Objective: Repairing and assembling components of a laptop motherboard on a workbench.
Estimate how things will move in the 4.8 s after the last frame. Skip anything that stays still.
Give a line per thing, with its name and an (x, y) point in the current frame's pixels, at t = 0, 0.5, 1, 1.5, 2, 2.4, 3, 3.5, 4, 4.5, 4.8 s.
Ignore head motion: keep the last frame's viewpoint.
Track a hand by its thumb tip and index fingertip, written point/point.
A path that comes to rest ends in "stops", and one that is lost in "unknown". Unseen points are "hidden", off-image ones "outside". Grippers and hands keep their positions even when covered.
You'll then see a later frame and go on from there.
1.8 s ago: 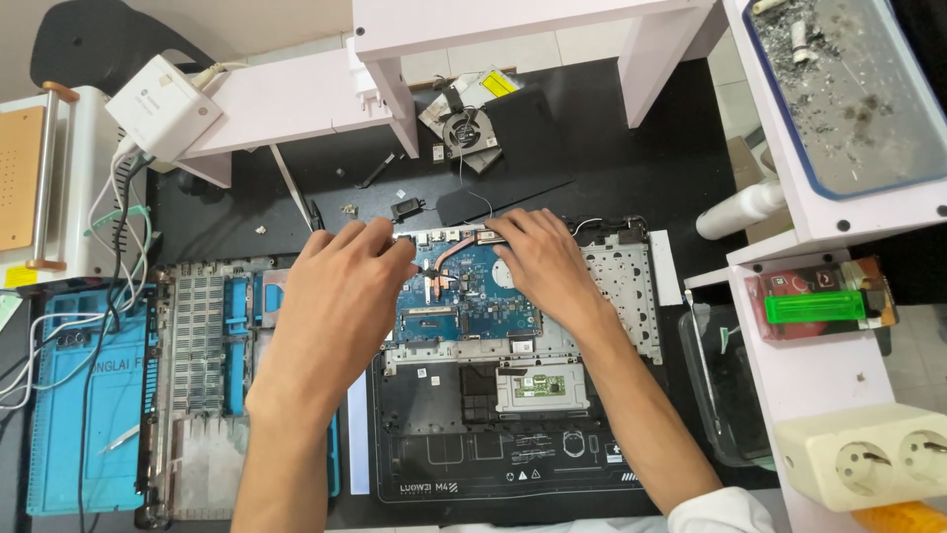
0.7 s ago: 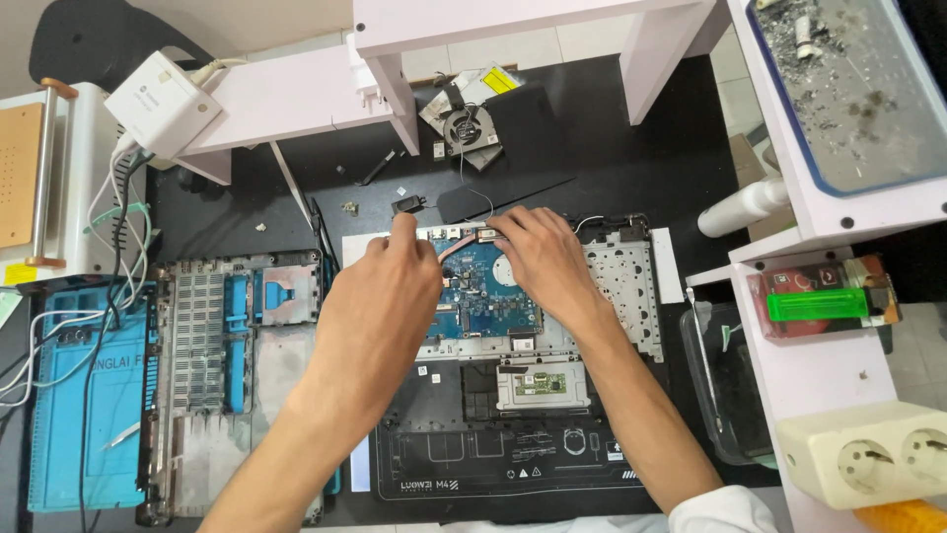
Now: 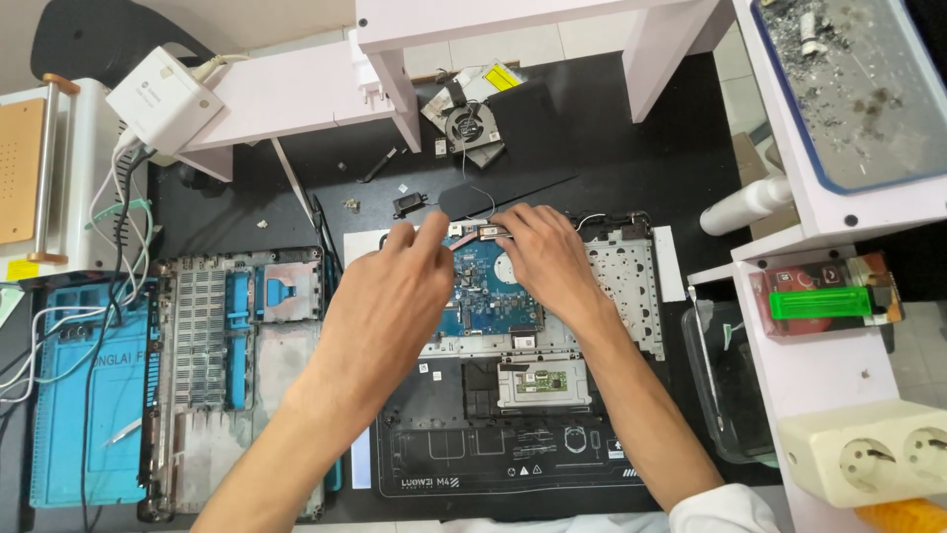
black tweezers: hidden hidden hidden (418, 266) (411, 258) (412, 254) (426, 213) (459, 218) (459, 220) (470, 216) (474, 207)
left hand: (404, 291)/(409, 263) (408, 290)/(421, 248) (429, 291)/(436, 266) (382, 274)/(389, 255) (409, 257)/(387, 254) (407, 249)/(385, 246) (423, 202)/(409, 208) (457, 217)/(449, 211) (457, 215)/(448, 213) (468, 203)/(449, 212) (478, 205)/(460, 203)
right hand: (502, 239)/(498, 219) (501, 240)/(497, 221) (500, 239)/(496, 218) (501, 239)/(497, 219) (490, 251)/(484, 220) (498, 245)/(493, 214) (556, 215)/(555, 193) (570, 214)/(572, 193) (559, 226)/(552, 209) (557, 237)/(563, 215) (561, 230)/(576, 201)

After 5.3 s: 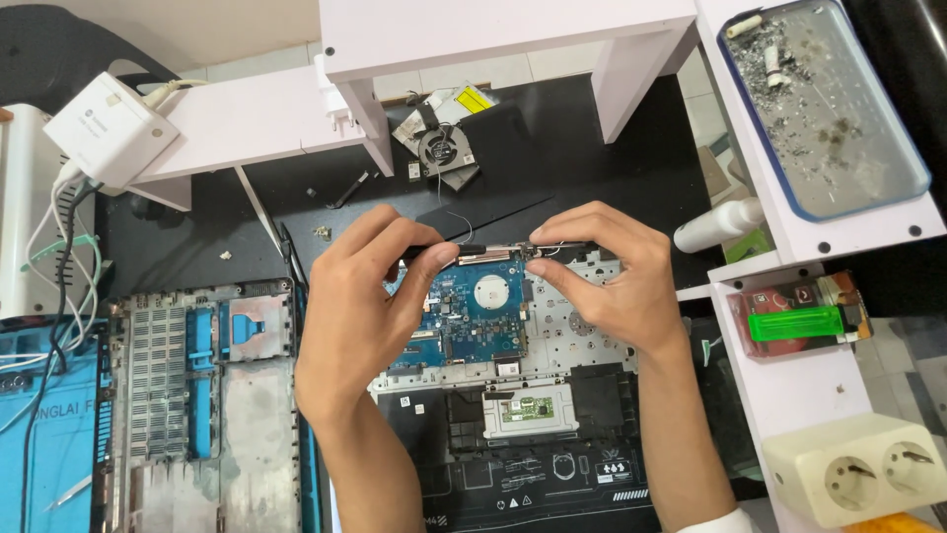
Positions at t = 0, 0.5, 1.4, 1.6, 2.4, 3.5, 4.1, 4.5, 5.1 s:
black tweezers: (451, 250) (446, 256) (449, 267) (453, 270) (452, 266) (446, 253) (441, 250) (440, 248) (375, 262)
left hand: (452, 245)/(437, 242) (443, 243)/(424, 252) (453, 250)/(420, 273) (458, 252)/(424, 277) (458, 248)/(431, 264) (451, 249)/(425, 246) (452, 242)/(427, 243) (452, 240)/(428, 241) (389, 251)/(370, 250)
right hand: (532, 268)/(544, 243) (530, 272)/(535, 251) (524, 276)/(530, 250) (526, 273)/(533, 249) (532, 273)/(544, 245) (527, 258)/(526, 243) (518, 254)/(522, 244) (512, 252)/(520, 241) (602, 216)/(613, 197)

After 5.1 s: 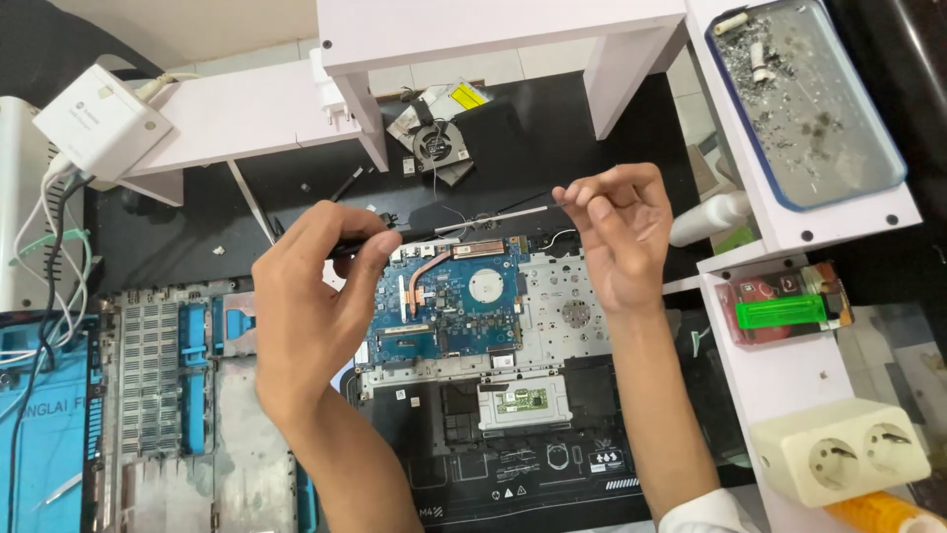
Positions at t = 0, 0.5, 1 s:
black tweezers: (382, 241) (388, 264) (377, 307)
thin gray strip: (496, 218) (494, 227) (476, 242)
left hand: (394, 231)/(377, 230) (399, 258)/(376, 259) (388, 312)/(364, 304)
right hand: (594, 201)/(605, 184) (556, 213)/(559, 207) (517, 233)/(520, 224)

